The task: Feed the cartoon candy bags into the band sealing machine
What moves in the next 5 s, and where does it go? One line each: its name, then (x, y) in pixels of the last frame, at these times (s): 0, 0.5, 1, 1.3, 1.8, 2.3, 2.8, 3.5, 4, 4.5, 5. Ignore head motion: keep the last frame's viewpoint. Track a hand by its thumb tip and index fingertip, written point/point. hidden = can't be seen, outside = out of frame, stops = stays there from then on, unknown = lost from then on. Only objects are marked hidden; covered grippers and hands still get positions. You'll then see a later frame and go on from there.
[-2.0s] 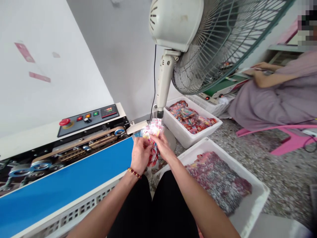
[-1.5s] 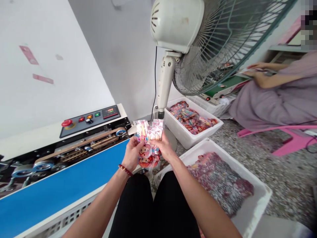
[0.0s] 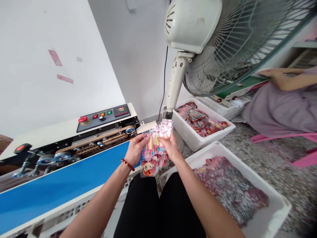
bunch of cartoon candy bags: (158, 147) (157, 146) (159, 146) (159, 146) (164, 141) (165, 142) (165, 143) (160, 139) (159, 140) stops
cartoon candy bag: hidden hidden hidden hidden (148, 146) (145, 144) (144, 142) (98, 163) (98, 163) (98, 163) hidden
left hand: (152, 138)/(149, 139) (149, 136)/(147, 138) (149, 133)/(148, 137) (149, 145)/(146, 142) (143, 136)/(142, 138) (141, 134)/(139, 136) (139, 134)/(135, 135) (155, 150)/(150, 140) (153, 145)/(151, 139) (155, 138)/(150, 136) (154, 133)/(153, 137)
right hand: (159, 137)/(162, 129) (159, 138)/(163, 128) (160, 137)/(164, 129) (161, 136)/(165, 128) (163, 134)/(168, 125) (165, 135)/(170, 126) (166, 136)/(170, 127) (159, 137)/(164, 127) (155, 142)/(161, 132) (155, 140)/(161, 131) (154, 143)/(161, 132)

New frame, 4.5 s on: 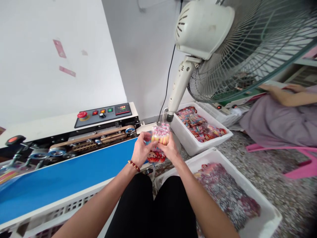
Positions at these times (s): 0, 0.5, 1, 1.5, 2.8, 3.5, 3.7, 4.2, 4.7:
left hand: (155, 140)/(149, 137) (155, 135)/(153, 139) (153, 133)/(151, 139) (152, 141)/(150, 143) (142, 143)/(141, 144) (146, 139)/(145, 141) (149, 138)/(146, 140) (146, 136)/(147, 139) (145, 133)/(142, 134)
right hand: (155, 142)/(162, 134) (154, 145)/(161, 134) (153, 145)/(160, 134) (158, 140)/(161, 133) (156, 138)/(161, 130) (159, 138)/(162, 129) stops

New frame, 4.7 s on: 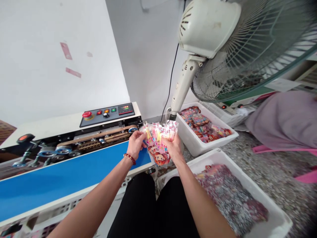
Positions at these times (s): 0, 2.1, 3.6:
cartoon candy bag: hidden (141, 143) (22, 174)
left hand: (147, 133)/(145, 134) (133, 138)/(134, 141) (136, 136)/(135, 140)

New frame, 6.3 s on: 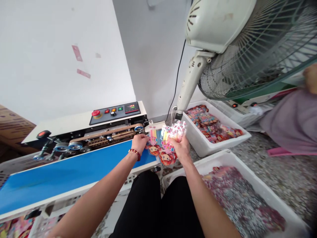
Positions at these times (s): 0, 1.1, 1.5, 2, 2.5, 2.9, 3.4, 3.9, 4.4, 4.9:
bunch of cartoon candy bags: (171, 141) (166, 141) (170, 141) (163, 142) (173, 141) (165, 145) (165, 144) (160, 143) (170, 140) (170, 141)
cartoon candy bag: (154, 141) (84, 162) (84, 162) (84, 162) hidden hidden hidden hidden hidden hidden
cartoon candy bag: hidden hidden (151, 143) (116, 152) (116, 152) (116, 152) hidden hidden hidden hidden
cartoon candy bag: hidden hidden hidden hidden (154, 140) (131, 148) (86, 163) (86, 163) hidden hidden
cartoon candy bag: hidden hidden hidden hidden hidden hidden hidden hidden (157, 145) (153, 138)
left hand: (149, 138)/(149, 140) (154, 135)/(152, 138) (145, 137)/(145, 139) (146, 144)/(145, 144) (148, 134)/(148, 137) (126, 141)/(124, 143) (110, 149)/(111, 149) (141, 148)/(141, 145) (157, 138)/(153, 141) (153, 135)/(148, 138)
right hand: (169, 138)/(173, 131) (164, 136)/(166, 128) (167, 136)/(170, 131) (158, 137)/(162, 131) (167, 135)/(170, 131) (162, 137)/(164, 133) (161, 139)/(164, 133) (156, 138)/(160, 132) (163, 137)/(164, 132) (163, 137)/(166, 132)

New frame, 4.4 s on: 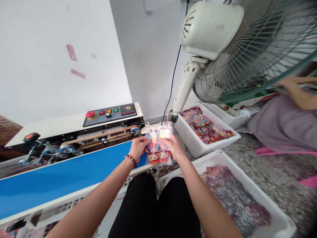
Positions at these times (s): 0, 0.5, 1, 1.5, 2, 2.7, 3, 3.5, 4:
bunch of cartoon candy bags: (166, 142) (166, 143) (161, 144) (166, 142) (162, 146) (160, 144) (167, 141) (164, 143) (156, 143)
cartoon candy bag: (154, 147) (149, 140) (111, 152) (111, 152) (111, 152) hidden hidden hidden hidden
cartoon candy bag: hidden hidden hidden (155, 145) (128, 150) (62, 171) (62, 171) hidden hidden
cartoon candy bag: hidden hidden hidden hidden hidden hidden (154, 145) (135, 148) (92, 164)
left hand: (153, 140)/(149, 143) (149, 136)/(144, 140) (131, 148)/(127, 142) (151, 137)/(150, 140) (126, 144)/(120, 141) (155, 143)/(153, 145) (151, 139)/(148, 142) (132, 143)/(130, 145) (151, 143)/(150, 142)
right hand: (159, 139)/(160, 134) (160, 138)/(162, 134) (155, 141)/(157, 136) (159, 139)/(161, 135) (158, 139)/(160, 136) (154, 138)/(158, 136) (161, 137)/(162, 134) (160, 139)/(162, 137) (152, 140)/(154, 136)

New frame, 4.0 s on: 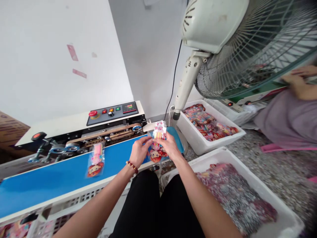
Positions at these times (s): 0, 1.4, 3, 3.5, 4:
left hand: (153, 140)/(153, 140) (156, 135)/(154, 137) unknown
right hand: (154, 138)/(156, 133) (152, 142)/(155, 138) (189, 212)/(193, 206) (182, 209)/(182, 202) (186, 200)/(184, 200)

